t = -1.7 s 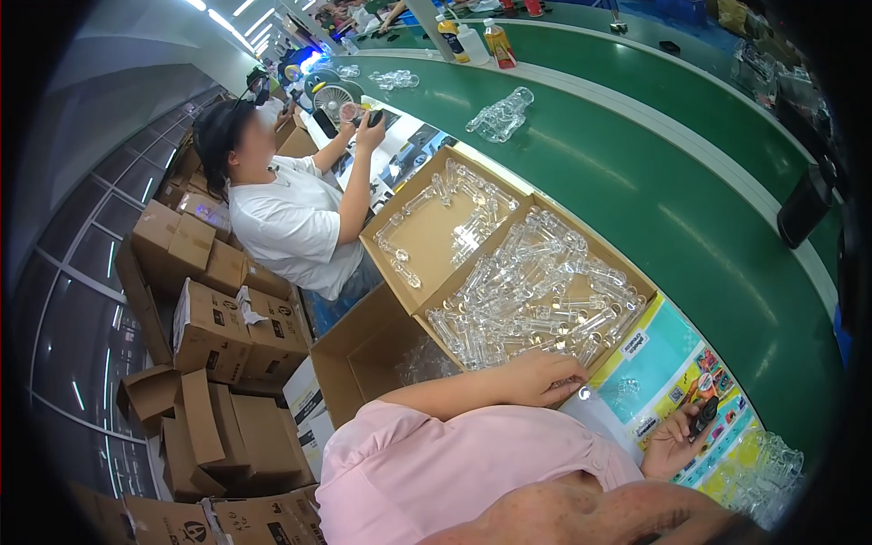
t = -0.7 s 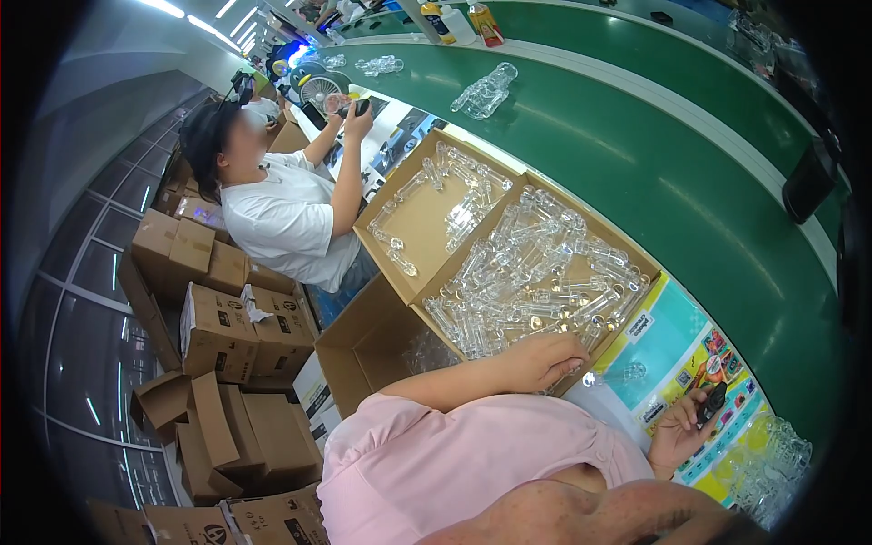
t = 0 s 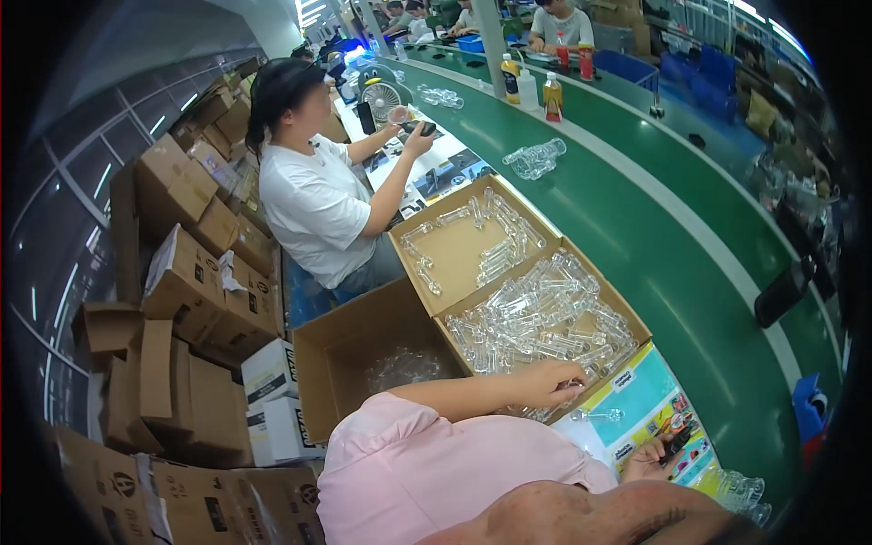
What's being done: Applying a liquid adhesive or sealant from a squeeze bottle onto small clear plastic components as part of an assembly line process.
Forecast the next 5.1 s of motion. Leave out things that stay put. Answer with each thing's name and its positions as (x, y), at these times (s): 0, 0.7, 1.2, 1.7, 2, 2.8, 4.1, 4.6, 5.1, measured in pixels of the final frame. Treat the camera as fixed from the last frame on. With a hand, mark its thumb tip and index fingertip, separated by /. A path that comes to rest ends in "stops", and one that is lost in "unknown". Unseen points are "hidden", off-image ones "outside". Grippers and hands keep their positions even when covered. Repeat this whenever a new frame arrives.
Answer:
clear tube with bulb end: (568, 384) (523, 315) (398, 126) (468, 158) (549, 289) (576, 338) stops
left hand: (578, 392)/(582, 384) (531, 279)/(509, 238) (393, 106)/(369, 105) (467, 133)/(459, 123) (570, 270)/(580, 257) (601, 314)/(615, 317) (603, 313)/(614, 318) (603, 312)/(614, 317) (599, 305)/(611, 310)

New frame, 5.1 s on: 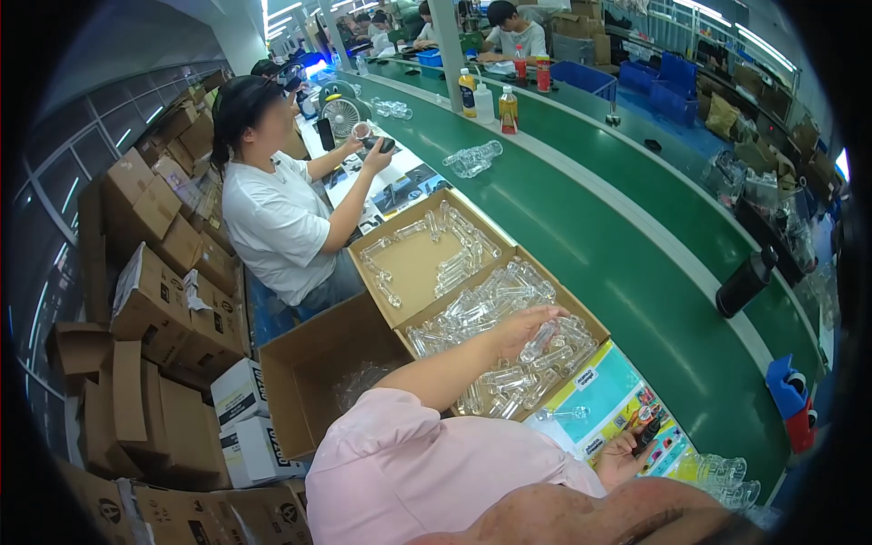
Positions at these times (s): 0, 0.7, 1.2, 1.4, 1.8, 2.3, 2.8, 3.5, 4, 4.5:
black squeeze bottle: (646, 436) (646, 426) (646, 428) (648, 436) (634, 436) (610, 524) outside outside outside outside
clear tube with bulb end: (538, 342) outside (517, 478) (523, 468) (508, 454) (531, 474) (531, 484) (532, 486) (529, 484) (522, 477)
left hand: (556, 310)/(568, 315) outside (552, 489)/(573, 477) (528, 458)/(541, 446) (494, 429)/(504, 423) (507, 476)/(524, 455) (498, 491)/(511, 469) (499, 496)/(510, 476) (493, 492)/(503, 476) (491, 482)/(505, 476)
right hand: (657, 440)/(646, 424) (660, 435)/(650, 417) (659, 435)/(649, 418) (658, 443)/(647, 423) (653, 444)/(644, 428) (637, 541)/(631, 511) outside/(587, 536) outside/(550, 540) outside/(563, 534) (519, 544)/(541, 538)

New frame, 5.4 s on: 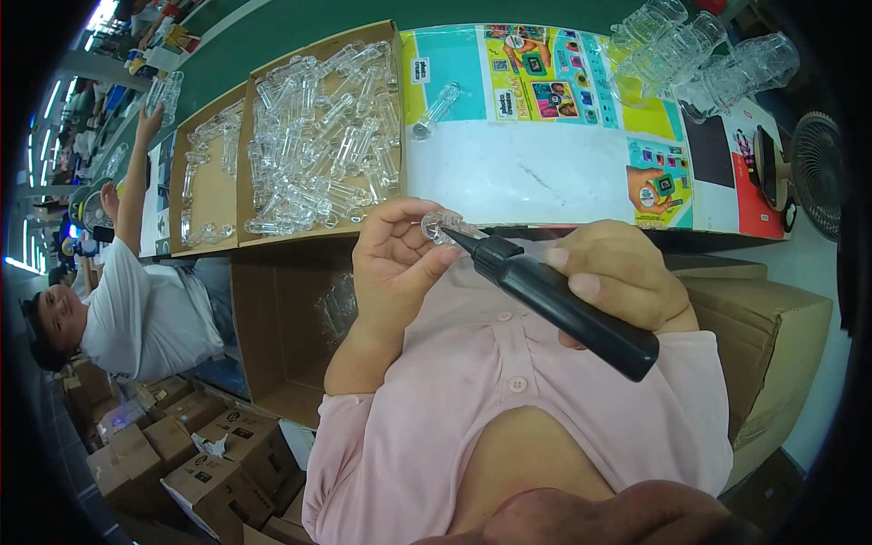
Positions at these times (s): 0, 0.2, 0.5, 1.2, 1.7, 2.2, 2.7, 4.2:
black squeeze bottle: (565, 308) (558, 312) (554, 320) (579, 102) (655, 109) (695, 151) (711, 154) (711, 154)
clear tube with bulb end: (450, 229) (449, 231) (458, 229) (447, 198) (443, 193) (512, 196) (521, 206) (645, 173)
left hand: (455, 253)/(428, 204) (454, 254)/(427, 209) (451, 250)/(416, 211) (449, 216)/(424, 189) (435, 203)/(421, 172) (508, 200)/(501, 167) (515, 195)/(500, 173) (548, 374)/(559, 350)
right hand: (564, 310)/(575, 282) (565, 301)/(570, 286) (564, 310)/(565, 296) (599, 89)/(574, 91) (664, 108)/(649, 104) (697, 159)/(688, 148) (694, 171)/(669, 143) (668, 168)/(659, 146)

